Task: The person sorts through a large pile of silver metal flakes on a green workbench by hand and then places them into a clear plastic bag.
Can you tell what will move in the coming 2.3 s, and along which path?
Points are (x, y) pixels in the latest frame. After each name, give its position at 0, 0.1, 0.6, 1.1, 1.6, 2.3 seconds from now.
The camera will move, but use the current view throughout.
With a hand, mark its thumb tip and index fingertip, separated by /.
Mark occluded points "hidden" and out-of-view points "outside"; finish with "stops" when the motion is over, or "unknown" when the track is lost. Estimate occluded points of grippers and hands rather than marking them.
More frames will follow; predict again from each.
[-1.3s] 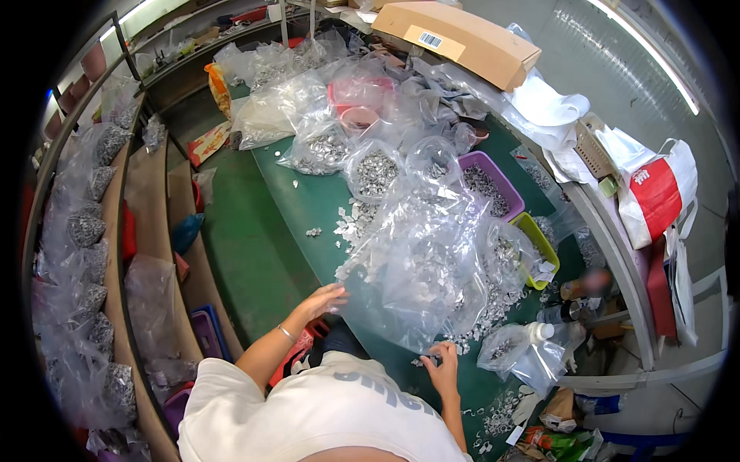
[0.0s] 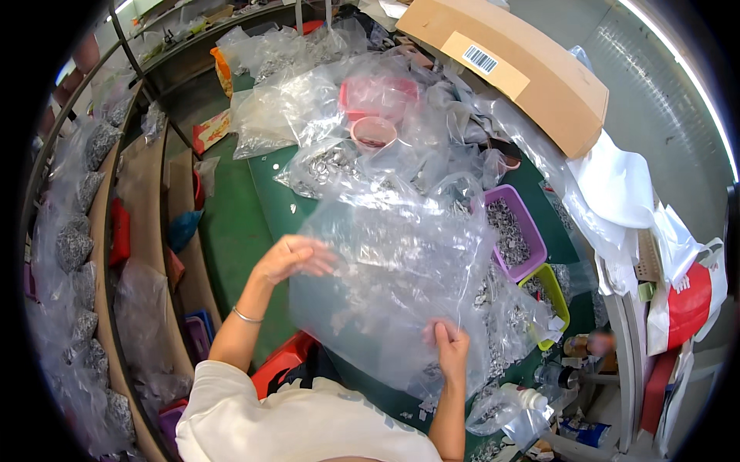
large empty clear plastic bag: (390, 289) (390, 276) (381, 115) (380, 115) (400, 117) (400, 117)
left hand: (313, 255)/(330, 254) (307, 227)/(323, 223) (305, 107)/(302, 105) (319, 120)/(305, 126) (407, 320)/(407, 274) (417, 291)/(414, 307)
right hand: (435, 328)/(431, 320) (439, 314)/(437, 304) (449, 318)/(455, 306) (480, 353)/(492, 350) (442, 389)/(455, 388) (450, 380)/(441, 379)

